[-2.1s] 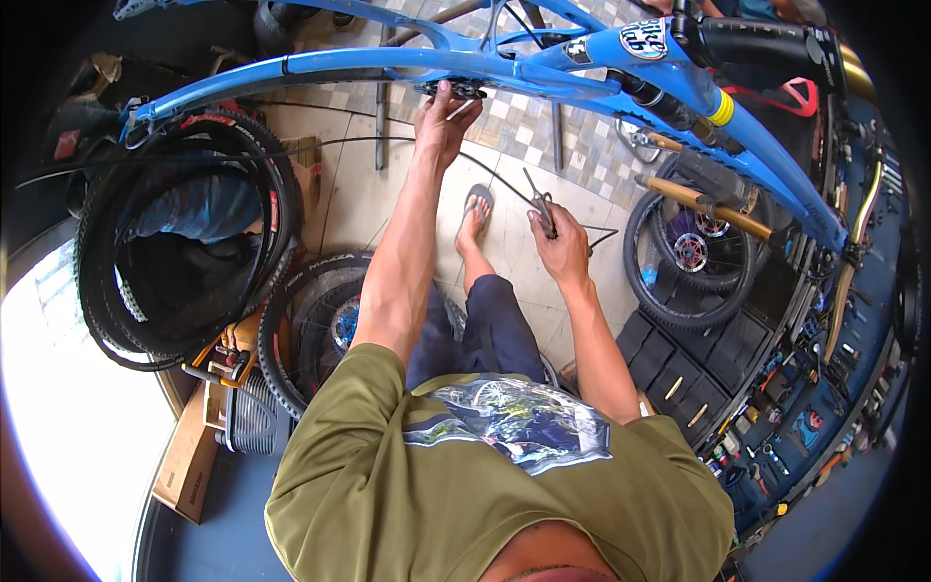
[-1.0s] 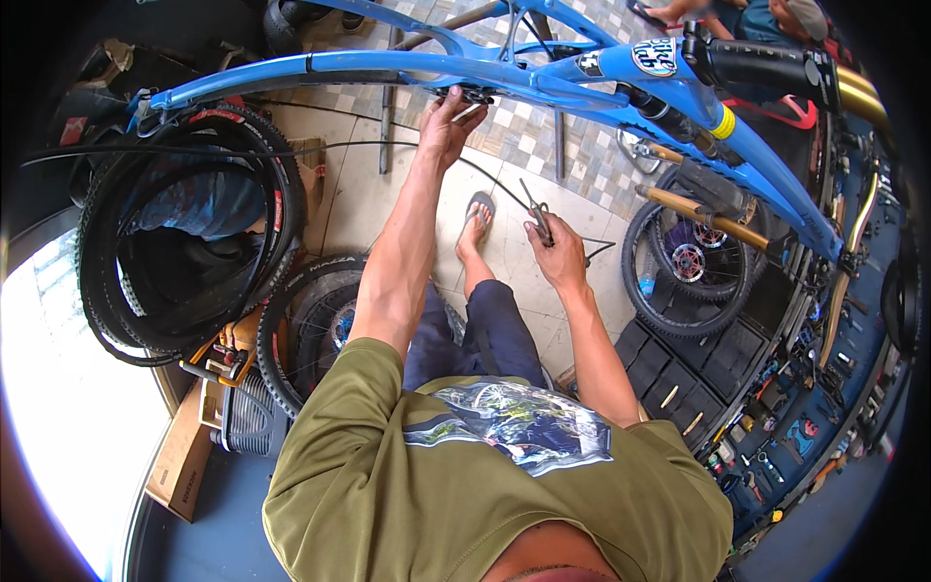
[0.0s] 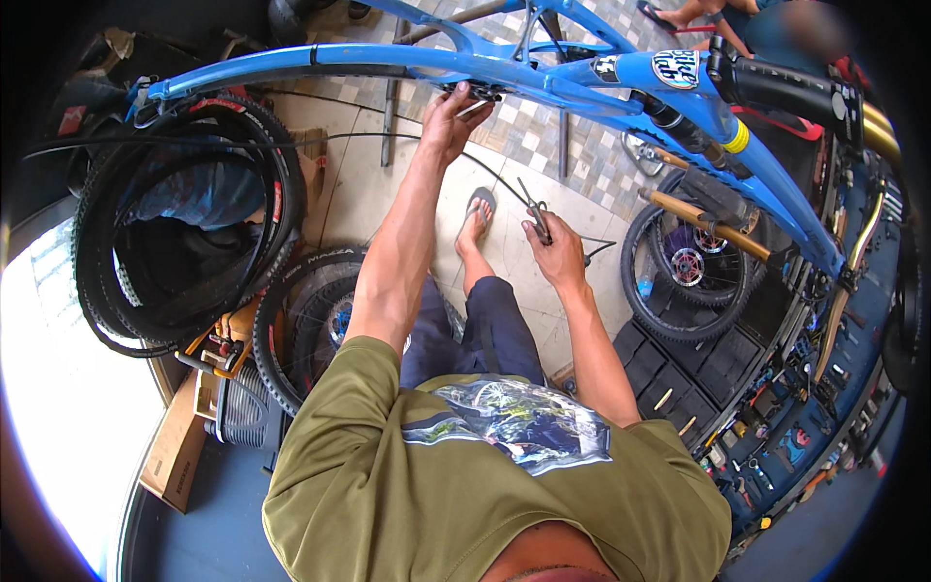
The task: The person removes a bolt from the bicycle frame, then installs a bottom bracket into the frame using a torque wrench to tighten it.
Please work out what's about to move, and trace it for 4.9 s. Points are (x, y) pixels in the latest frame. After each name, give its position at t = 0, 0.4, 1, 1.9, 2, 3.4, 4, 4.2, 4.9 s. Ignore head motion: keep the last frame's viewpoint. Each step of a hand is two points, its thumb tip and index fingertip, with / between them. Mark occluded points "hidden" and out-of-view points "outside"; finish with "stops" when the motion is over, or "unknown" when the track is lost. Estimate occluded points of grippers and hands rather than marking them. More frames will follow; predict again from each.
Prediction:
black chain guide with bash guard: (471, 90) (469, 91) (469, 95) (471, 96) (473, 96) (470, 91) (473, 183) (530, 236) (703, 464)
air blow gun with black hose: (538, 220) (538, 220) (529, 221) (530, 215) (530, 215) (537, 220) (563, 273) (580, 302) (610, 427)
left hand: (462, 82)/(474, 85) (465, 84)/(470, 87) (466, 87)/(466, 90) (468, 86)/(463, 86) (467, 87)/(466, 88) (465, 83)/(474, 87) (459, 178)/(478, 175) (511, 233)/(542, 214) (718, 467)/(712, 450)
right hand: (526, 227)/(537, 218) (523, 225)/(533, 218) (517, 222)/(524, 212) (512, 213)/(522, 209) (513, 215)/(523, 211) (519, 227)/(528, 217) (556, 287)/(564, 277) (581, 321)/(589, 312) (629, 448)/(629, 443)

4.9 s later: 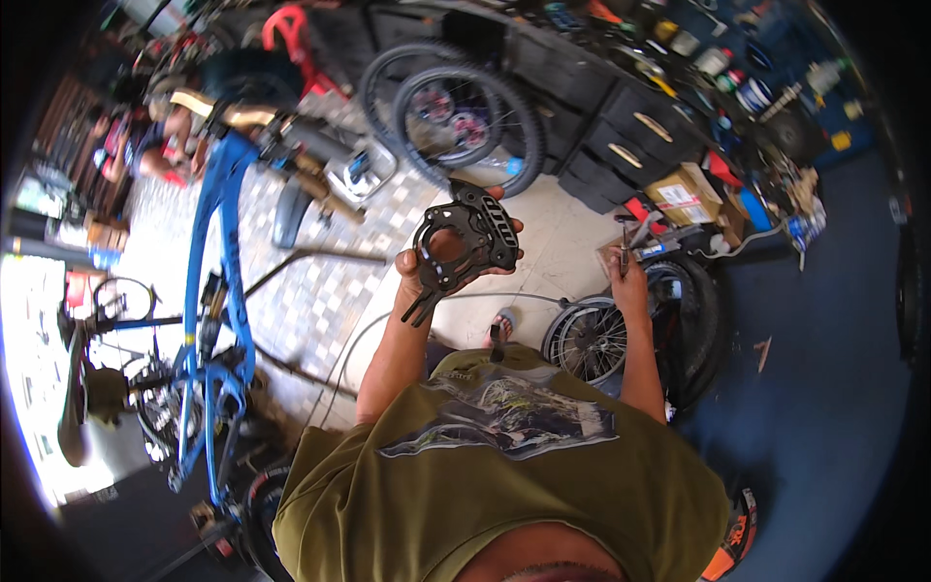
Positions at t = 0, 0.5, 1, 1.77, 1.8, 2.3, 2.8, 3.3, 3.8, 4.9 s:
black chain guide with bash guard: (463, 244) (592, 131) (616, 73) (661, 65) (662, 66) (650, 58) (633, 59) (620, 61) (586, 86) (571, 111)
air blow gun with black hose: (624, 250) (673, 195) (666, 124) (692, 149) (692, 149) (681, 145) stops
thin black spacer ring: hidden hidden hidden hidden hidden hidden (662, 72) (644, 36) (609, 63) (593, 94)
left hand: (399, 260)/(494, 191) (564, 115)/(606, 118) (603, 50)/(624, 70) (653, 45)/(660, 64) (653, 44)/(660, 64) (646, 42)/(641, 53) (625, 43)/(620, 50) (613, 51)/(605, 52) (582, 85)/(572, 72) (570, 113)/(551, 89)
right hand: (612, 257)/(612, 250) (650, 200)/(653, 201) (651, 121)/(649, 134) (673, 153)/(672, 164) (671, 159)/(672, 169) (686, 66)/(684, 59) (659, 76)/(656, 64) (656, 45)/(641, 24) (624, 75)/(604, 53) (609, 107)/(590, 80)

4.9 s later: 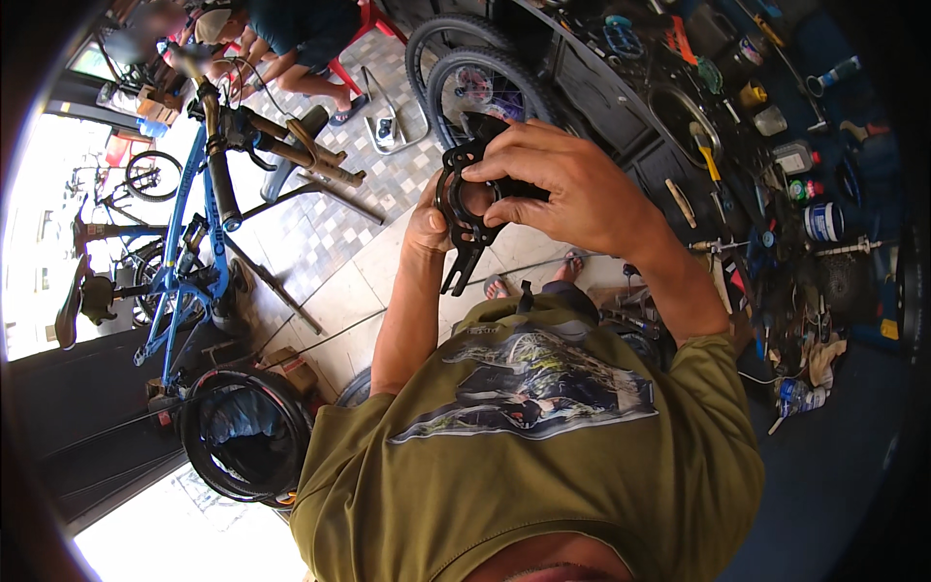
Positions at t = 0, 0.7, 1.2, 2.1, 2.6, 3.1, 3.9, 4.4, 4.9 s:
black chain guide with bash guard: (474, 196) (469, 199) (471, 198) (481, 181) (466, 182) (402, 211) (406, 180) (417, 187) (455, 181)
thin black spacer ring: (476, 196) (465, 201) (468, 204) (570, 148) (548, 146) (457, 193) (438, 158) (447, 148) (479, 144)
left hand: (437, 215)/(485, 151) (427, 223)/(476, 162) (430, 228)/(478, 161) (430, 208)/(493, 139) (418, 206)/(475, 136) (368, 242)/(392, 171) (385, 215)/(376, 205) (389, 210)/(397, 198) (420, 190)/(425, 174)
right hand: (497, 219)/(480, 175) (487, 222)/(467, 179) (490, 222)/(468, 179) (569, 165)/(576, 151) (576, 151)/(554, 145) (477, 206)/(451, 180) (430, 168)/(432, 163) (444, 163)/(448, 169) (477, 162)/(475, 160)

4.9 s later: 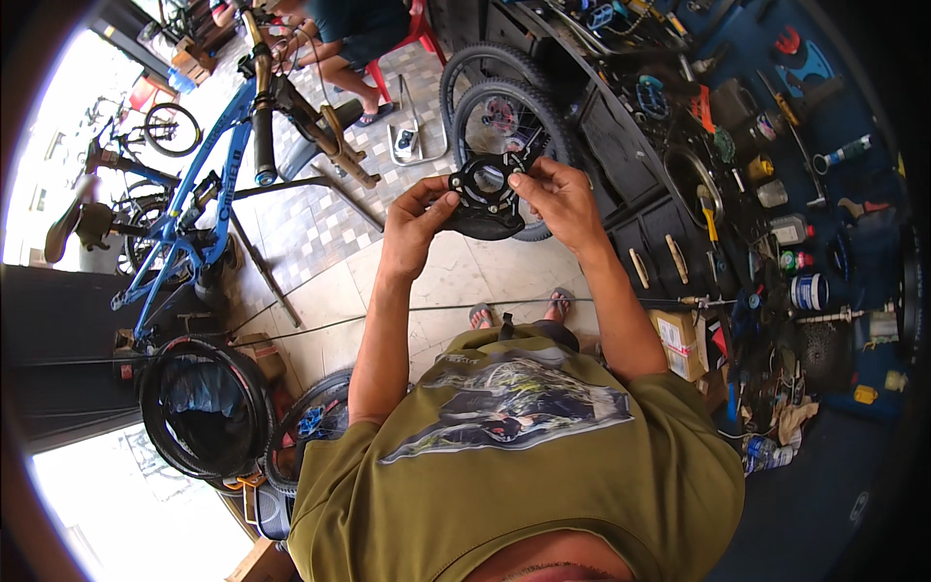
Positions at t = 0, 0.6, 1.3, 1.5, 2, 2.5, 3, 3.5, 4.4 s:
black chain guide with bash guard: (486, 194) (547, 210) (592, 247) (618, 256) (686, 240) (698, 227) (721, 216) (739, 211) (737, 206)
thin black spacer ring: (516, 164) (568, 180) (662, 247) (683, 249) (730, 240) (716, 214) (770, 220) (782, 230) (780, 221)
left hand: (452, 194)/(458, 182) (524, 200)/(535, 197) (583, 222)/(588, 225) (619, 235)/(616, 236) (688, 226)/(681, 220) (698, 216)/(697, 207) (711, 202)/(714, 194) (726, 200)/(731, 188) (723, 194)/(728, 181)
right hand: (512, 180)/(509, 179) (572, 192)/(568, 190) (672, 250)/(667, 246) (691, 254)/(688, 249) (734, 246)/(735, 239) (721, 216)/(722, 213) (771, 222)/(776, 217) (786, 225)/(789, 223) (783, 214)/(787, 211)

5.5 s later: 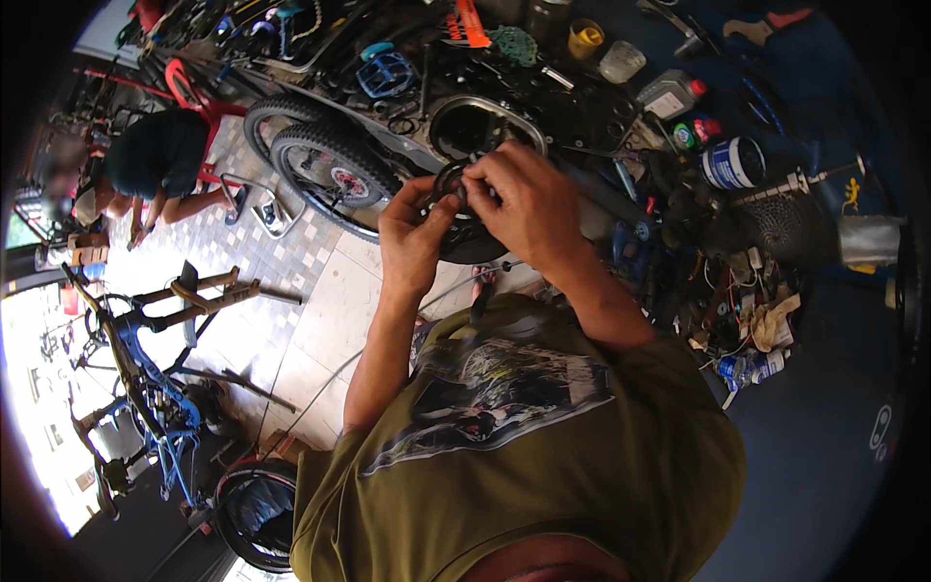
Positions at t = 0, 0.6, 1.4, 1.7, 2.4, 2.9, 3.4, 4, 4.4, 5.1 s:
black chain guide with bash guard: (465, 215) (430, 237) (427, 230) (431, 228) (427, 228) (423, 225) (415, 240) (326, 333) (292, 463) (298, 502)
black bottom bracket cup: hidden (552, 112) (563, 108) (570, 118) (612, 130) (612, 130) (612, 130) hidden hidden hidden
left hand: (453, 199)/(451, 183) (412, 229)/(412, 223) (406, 221)/(407, 215) (410, 218)/(412, 211) (412, 217)/(415, 216) (410, 223)/(412, 215) (409, 237)/(392, 213) (330, 343)/(314, 333) (301, 469)/(290, 466) (303, 505)/(300, 506)
right hand: (472, 182)/(482, 180) (542, 117)/(556, 101) (575, 121)/(561, 87) (556, 126)/(569, 105) (726, 184)/(748, 164) (727, 181)/(745, 166) (657, 137)/(686, 112) (361, 309)/(318, 276) (266, 455)/(241, 446) (231, 449)/(216, 442)

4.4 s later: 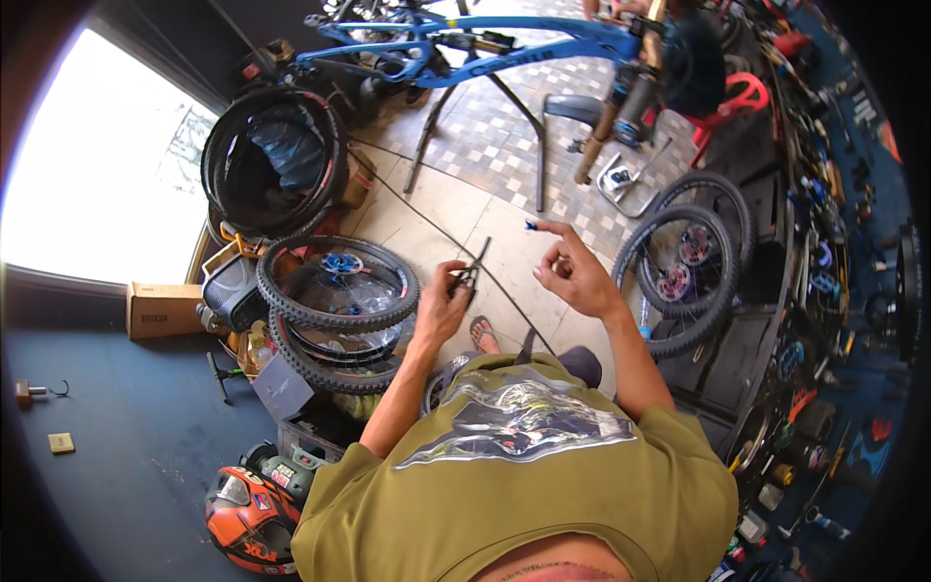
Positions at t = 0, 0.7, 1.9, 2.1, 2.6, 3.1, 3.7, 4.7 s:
black chain guide with bash guard: (471, 272) (331, 223) (276, 145) (276, 145) (270, 147) (271, 150) (273, 147) (277, 144)
left hand: (466, 286)/(462, 266) (331, 233)/(325, 225) (274, 146)/(277, 143) (274, 146)/(277, 143) (268, 148)/(271, 145) (268, 151)/(272, 147) (270, 147)/(274, 143) (274, 147)/(278, 141)
right hand: (542, 274)/(541, 228) (408, 137)/(409, 113) (411, 120)/(423, 101) (406, 119)/(423, 98) (402, 111)/(421, 101) (401, 107)/(417, 97) (404, 101)/(415, 95) (406, 120)/(414, 96)

